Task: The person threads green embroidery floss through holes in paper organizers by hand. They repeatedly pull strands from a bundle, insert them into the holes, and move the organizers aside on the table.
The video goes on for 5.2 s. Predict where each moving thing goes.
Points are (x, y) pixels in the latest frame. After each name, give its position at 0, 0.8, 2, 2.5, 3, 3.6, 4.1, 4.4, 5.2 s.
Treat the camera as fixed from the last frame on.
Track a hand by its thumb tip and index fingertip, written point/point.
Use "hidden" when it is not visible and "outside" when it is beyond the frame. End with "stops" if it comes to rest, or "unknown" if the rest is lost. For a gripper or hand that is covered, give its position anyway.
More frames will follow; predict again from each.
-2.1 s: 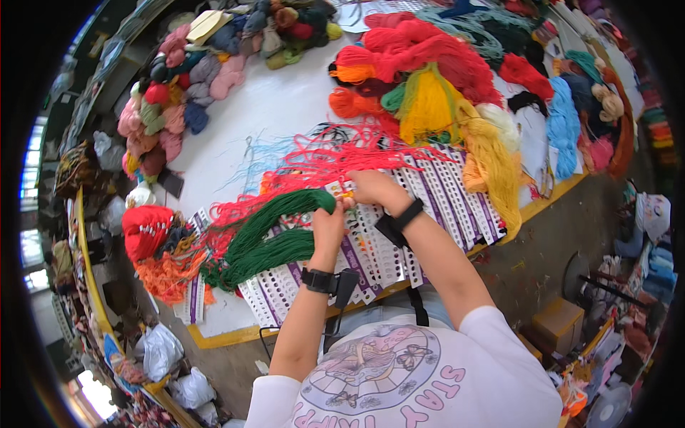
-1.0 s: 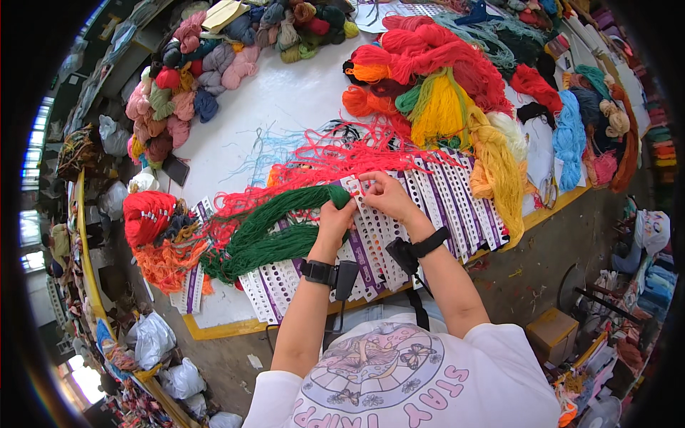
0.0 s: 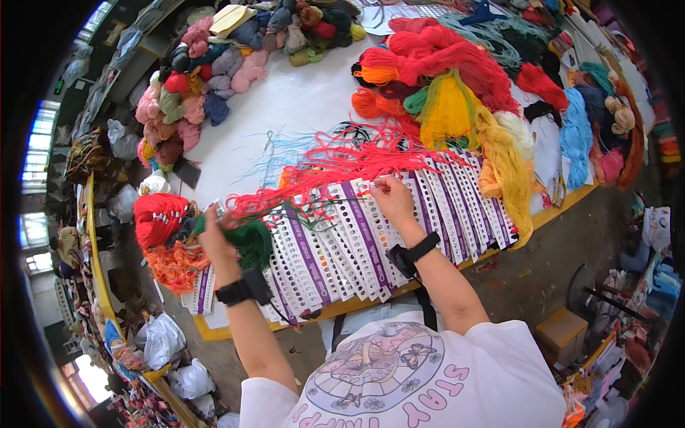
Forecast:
green embroidery floss bundle: (246, 238) (264, 222) (288, 200) (292, 200) (293, 200) (275, 233) (277, 235) (278, 219) (210, 258)
white and purple paper organizer: hidden hidden (376, 237) (379, 236) (385, 236) (354, 236) (369, 236) (389, 228) (388, 226)
left hand: (214, 206)/(220, 206) (309, 194)/(333, 188) (371, 201)/(372, 201) (377, 198)/(374, 199) (383, 207)/(384, 207) (234, 194)/(245, 194) (249, 192)/(262, 192) (298, 239)/(296, 241) (139, 257)/(143, 240)
right hand: (374, 190)/(378, 183) (346, 197)/(343, 203) (389, 195)/(384, 182) (387, 199)/(385, 184) (390, 195)/(389, 188) (364, 190)/(370, 176) (342, 200)/(337, 194) (370, 173)/(370, 172) (367, 173)/(368, 172)

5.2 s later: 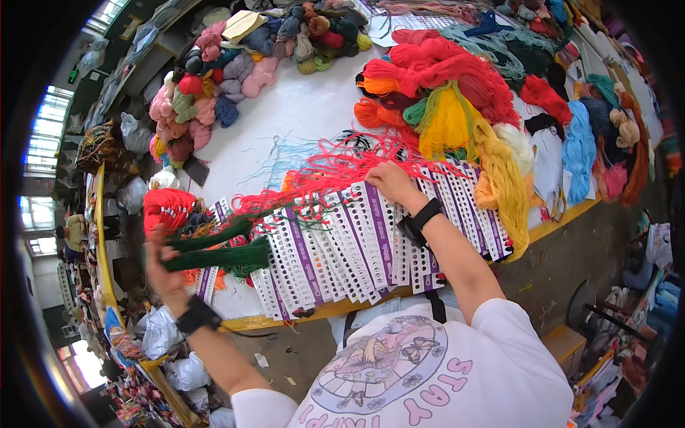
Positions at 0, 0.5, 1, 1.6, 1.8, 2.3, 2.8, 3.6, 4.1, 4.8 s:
green embroidery floss bundle: (212, 255) (174, 254) (282, 212) (290, 213) (290, 225) (286, 208) (287, 207) (260, 219) (286, 216) (296, 196)
white and purple paper organizer: (381, 233) (366, 238) hidden hidden hidden hidden hidden hidden hidden hidden
left hand: (145, 248)/(150, 233) (103, 274)/(114, 223) (309, 191)/(338, 181) (339, 197)/(351, 189) (239, 207)/(247, 199) (372, 207)/(368, 209) (369, 204)/(369, 204) (221, 199)/(227, 199) (327, 191)/(351, 186) (367, 194)/(370, 197)
right hand: (364, 181)/(365, 181) (388, 174)/(394, 178) (367, 188)/(366, 183) (367, 207)/(364, 205) (498, 174)/(488, 161) (383, 204)/(382, 197) (377, 201)/(380, 189) (379, 203)/(383, 194) (350, 207)/(347, 204) (478, 182)/(473, 178)

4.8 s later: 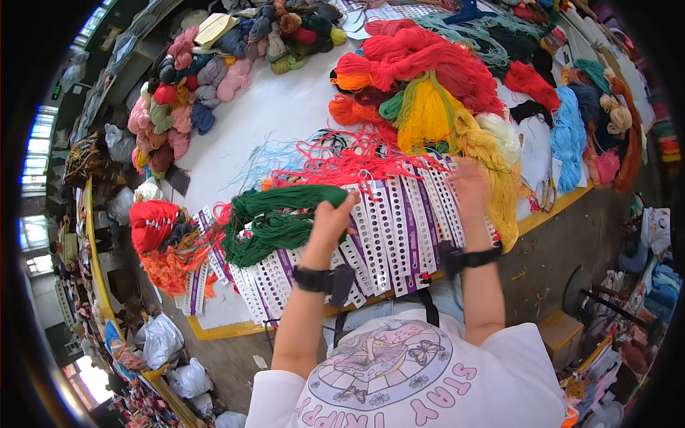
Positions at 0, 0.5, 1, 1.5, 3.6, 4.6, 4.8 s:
left hand: (344, 196)/(348, 199) (354, 208)/(354, 213) (335, 196)/(340, 201) (365, 214)/(362, 215) (327, 205)/(334, 204) (360, 208)/(364, 208) (373, 209)/(375, 211)
right hand: (460, 178)/(455, 173) (368, 203)/(370, 192) (369, 203)/(372, 192) (370, 199)/(372, 194) (509, 189)/(507, 184) (385, 207)/(388, 196) (385, 205)/(388, 194)

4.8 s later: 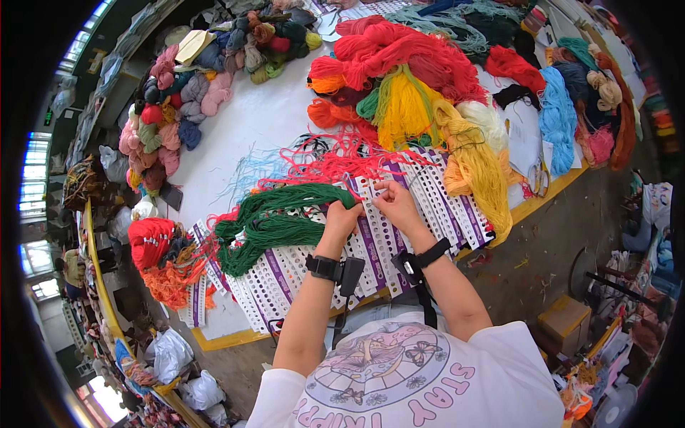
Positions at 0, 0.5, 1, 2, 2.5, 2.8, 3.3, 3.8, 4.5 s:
green embroidery floss bundle: (273, 208) (276, 204) (238, 217) (250, 223) (268, 198) (273, 193) (273, 192) (265, 202) (253, 206)
left hand: (361, 205)/(362, 207) (339, 191)/(345, 195) (204, 195)/(211, 194) (307, 202)/(321, 194) (357, 177)/(361, 178) (367, 181)/(360, 187) (363, 186)/(362, 190) (336, 182)/(333, 187) (301, 186)/(327, 175)
right hand: (372, 200)/(375, 189) (375, 197)/(377, 189) (373, 193)/(378, 187) (333, 204)/(330, 202) (458, 163)/(459, 157) (378, 181)/(376, 171) (374, 185)/(374, 174) (383, 180)/(384, 173) (327, 200)/(325, 196)

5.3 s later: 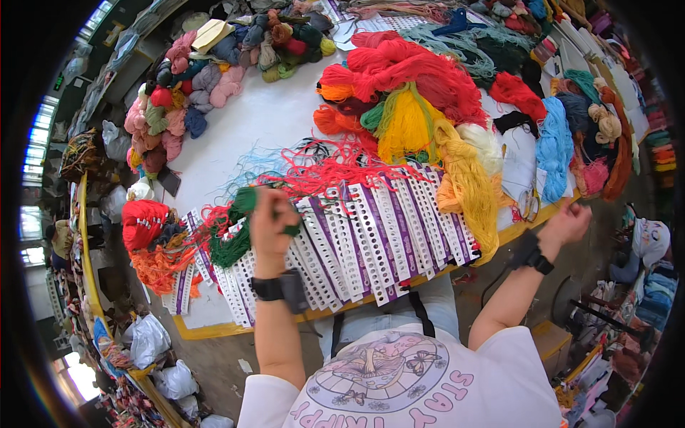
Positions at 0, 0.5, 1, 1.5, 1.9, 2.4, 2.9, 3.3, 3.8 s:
green embroidery floss bundle: (236, 230) (284, 188) (279, 189) (270, 200) (250, 212) (258, 219) (252, 221) (280, 202) (282, 193)
white and purple paper organizer: hidden (376, 245) (374, 244) (389, 237) hidden hidden hidden hidden hidden
left hand: (272, 191)/(289, 195) (365, 198)/(363, 205) (358, 196)/(357, 200) (318, 188)/(320, 193) (286, 187)/(308, 183) (322, 191)/(336, 184) (285, 181)/(294, 179) (359, 194)/(363, 197) (376, 198)/(375, 201)
right hand: (555, 192)/(552, 185) (377, 196)/(376, 186) (373, 196)/(373, 186) (379, 189)/(382, 183) (354, 194)/(352, 191) (342, 202)/(340, 201) (456, 182)/(453, 172) (412, 185)/(408, 177) (382, 194)/(383, 183)

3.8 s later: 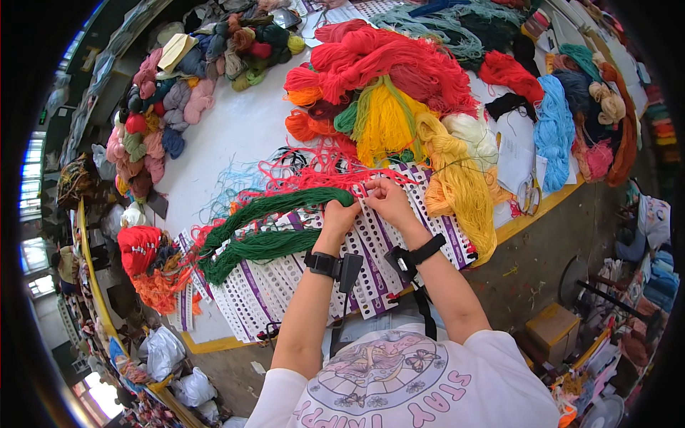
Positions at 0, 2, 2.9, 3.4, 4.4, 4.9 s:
green embroidery floss bundle: (262, 210) (220, 254) (272, 206) (277, 204) (239, 243) (233, 246)
left hand: (361, 204)/(360, 207) (244, 201)/(259, 199) (373, 206)/(372, 212) (370, 207)/(370, 209) (285, 211)/(315, 201) (282, 208)/(293, 204)
right hand: (367, 200)/(368, 187) (537, 195)/(532, 186) (378, 203)/(378, 190) (382, 198)/(382, 190) (320, 220)/(317, 221) (368, 191)/(360, 183)

